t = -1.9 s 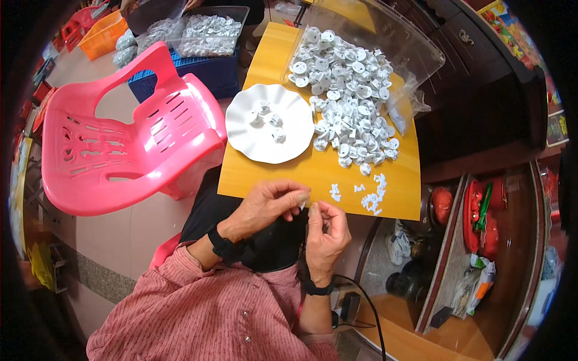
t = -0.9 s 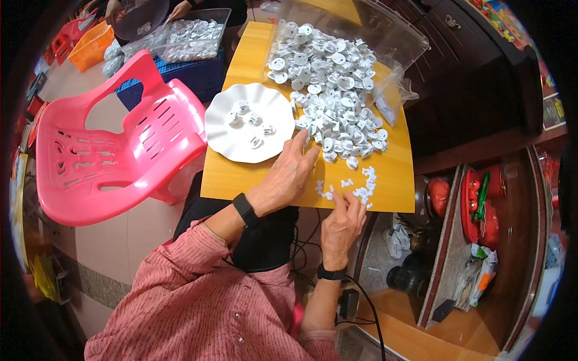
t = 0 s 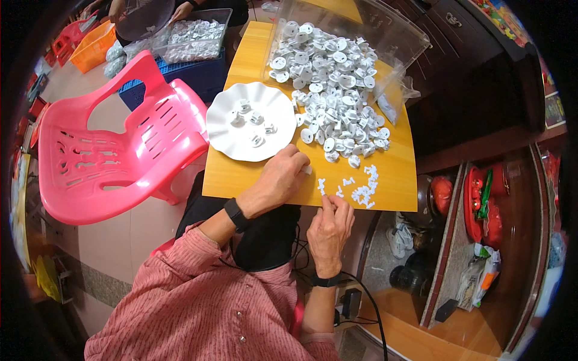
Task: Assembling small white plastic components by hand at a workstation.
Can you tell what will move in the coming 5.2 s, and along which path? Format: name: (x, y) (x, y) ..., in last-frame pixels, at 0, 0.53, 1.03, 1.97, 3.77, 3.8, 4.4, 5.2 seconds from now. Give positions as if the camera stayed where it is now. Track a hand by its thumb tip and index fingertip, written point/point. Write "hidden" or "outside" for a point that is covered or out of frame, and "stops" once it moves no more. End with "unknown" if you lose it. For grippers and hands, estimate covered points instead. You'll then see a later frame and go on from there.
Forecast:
white plastic disc: (307, 170) (306, 184) (306, 189) (308, 201) (299, 204) (299, 205) (276, 184) (248, 137)
small white plastic pin: hidden hidden (316, 206) (314, 206) (305, 205) (304, 205) hidden hidden
left hand: (304, 171)/(306, 161) (299, 179)/(308, 174) (293, 189)/(305, 181) (299, 204)/(308, 190) (295, 210)/(304, 196) (295, 211)/(304, 197) (275, 193)/(281, 176) (299, 164)/(305, 147)
right hand: (322, 209)/(325, 196) (328, 208)/(331, 205) (316, 206)/(319, 202) (318, 204)/(319, 202) (306, 210)/(311, 208) (307, 210)/(311, 208) (315, 205)/(318, 198) (330, 207)/(334, 195)

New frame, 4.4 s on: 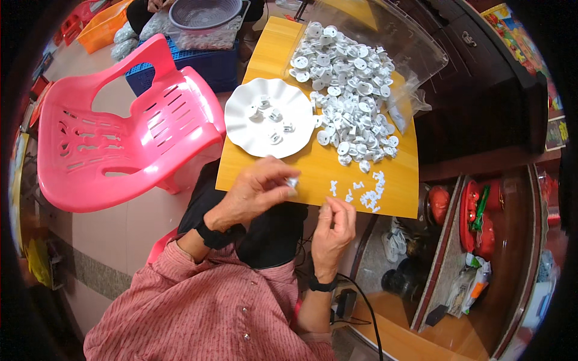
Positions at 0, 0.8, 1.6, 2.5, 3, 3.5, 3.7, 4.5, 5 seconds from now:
white plastic disc: (292, 183) (266, 134) stops
white plastic disc: (323, 138) (323, 138) hidden (315, 194) (315, 199) (313, 200) (311, 201) (307, 207) (307, 210)
small white plastic pin: hidden (339, 195) (336, 199) (332, 204) (323, 203) (320, 204) (319, 205) hidden hidden
left hand: (290, 192)/(297, 176) (314, 165)/(321, 149) (326, 168)/(327, 161) (308, 190)/(319, 184) (307, 196)/(318, 189) (304, 192)/(318, 191) (304, 192)/(318, 192) (306, 194)/(315, 197) (306, 194)/(316, 199)
right hand: (327, 206)/(329, 200) (338, 208)/(343, 198) (334, 210)/(339, 203) (335, 208)/(340, 207) (324, 207)/(332, 206) (322, 208)/(329, 206) (322, 208)/(328, 208) (313, 210)/(320, 207) (312, 210)/(322, 205)

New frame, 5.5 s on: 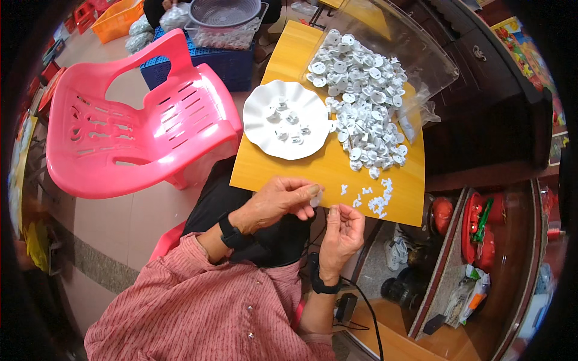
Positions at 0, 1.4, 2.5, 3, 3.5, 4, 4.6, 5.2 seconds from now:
white plastic disc: hidden (353, 165) (332, 201) (330, 202) (329, 201) (324, 201) (320, 202) (288, 148)
small white plastic pin: hidden hidden (340, 209) (335, 209) (332, 208) (328, 205) (325, 203) hidden
left hand: (314, 186)/(322, 194) (347, 162)/(357, 156) (325, 196)/(325, 197) (323, 200)/(328, 192) (320, 203)/(329, 192) (319, 209)/(325, 193) (315, 211)/(322, 198) (284, 149)/(288, 137)
right hand: (335, 208)/(339, 207) (343, 214)/(345, 205) (342, 211)/(346, 205) (338, 212)/(348, 206) (332, 211)/(341, 204) (326, 211)/(338, 200) (322, 211)/(331, 205) (346, 212)/(351, 201)

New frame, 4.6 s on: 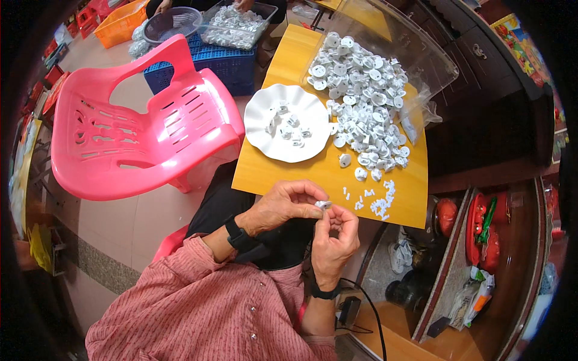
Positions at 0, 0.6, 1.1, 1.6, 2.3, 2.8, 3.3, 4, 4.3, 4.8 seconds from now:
white plastic disc: (322, 205) (290, 151) (285, 138) (285, 138) hidden hidden hidden hidden hidden hidden
white plastic disc: (345, 160) (345, 160) (343, 166) (341, 172) (324, 201) (321, 195) stops
left hand: (317, 213)/(323, 200) (286, 152)/(289, 140) (340, 167)/(349, 154) (339, 174)/(341, 164) (324, 204)/(330, 196) (316, 199)/(325, 187) stops
right hand: (324, 213)/(333, 208) (349, 215)/(353, 203) (341, 216)/(346, 203) (344, 215)/(349, 213) (341, 213)/(341, 213) (345, 202)/(347, 202) (347, 202)/(349, 199) (339, 214)/(343, 203) (340, 214)/(342, 209) (340, 209)/(342, 205)

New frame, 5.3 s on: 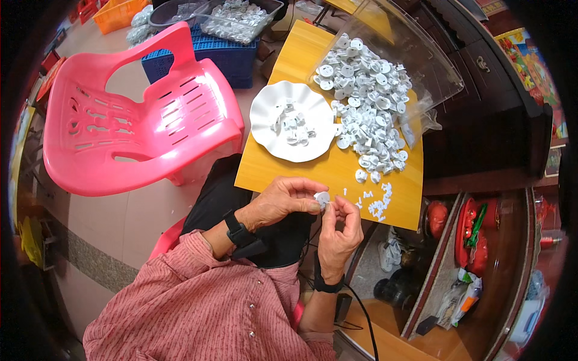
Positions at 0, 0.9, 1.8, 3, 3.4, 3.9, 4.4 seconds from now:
white plastic disc: (322, 199) (319, 202) (319, 203) (292, 143) hidden hidden hidden
white plastic disc: (361, 176) (361, 176) (361, 176) (361, 176) (362, 176) (353, 179) (333, 193)
small white plastic pin: hidden hidden hidden (336, 202) (341, 209) (347, 217) (344, 222)
left hand: (314, 204)/(323, 190) (315, 209)/(326, 196) (318, 208)/(325, 196) (289, 147)/(297, 131) (350, 186)/(361, 176) (351, 184)/(356, 177) (326, 185)/(334, 186)
right hand: (330, 206)/(337, 199) (324, 206)/(331, 203) (325, 206)/(335, 205) (337, 211)/(342, 204) (330, 214)/(334, 207) (347, 218)/(349, 215) (345, 225)/(352, 224)

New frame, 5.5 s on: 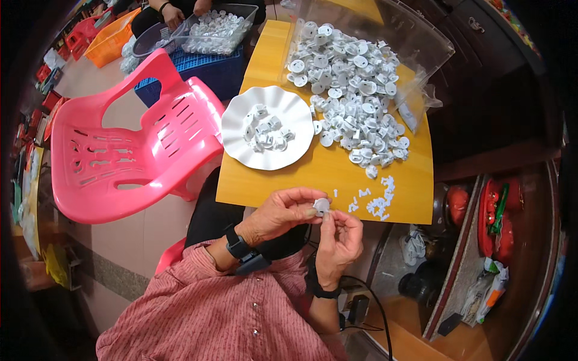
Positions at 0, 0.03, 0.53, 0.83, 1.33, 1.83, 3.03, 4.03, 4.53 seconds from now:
white plastic disc: (322, 207) (321, 206) (321, 206) (320, 207) (313, 205) (309, 204) hidden hidden hidden
white plastic disc: (326, 140) (326, 140) (326, 140) (326, 140) (326, 140) (326, 140) hidden (314, 182) (313, 196)
left hand: (310, 208)/(321, 194) (311, 209)/(322, 194) (313, 212)/(324, 195) (312, 213)/(323, 197) (307, 212)/(319, 197) (306, 213)/(317, 198) (324, 167)/(335, 152) (312, 186)/(310, 179) (313, 191)/(317, 190)
right hand: (328, 217)/(336, 212) (327, 216)/(335, 212) (326, 212)/(333, 210) (323, 212)/(330, 211) (321, 211)/(329, 206) (319, 208)/(327, 207) (326, 217)/(329, 210) stops

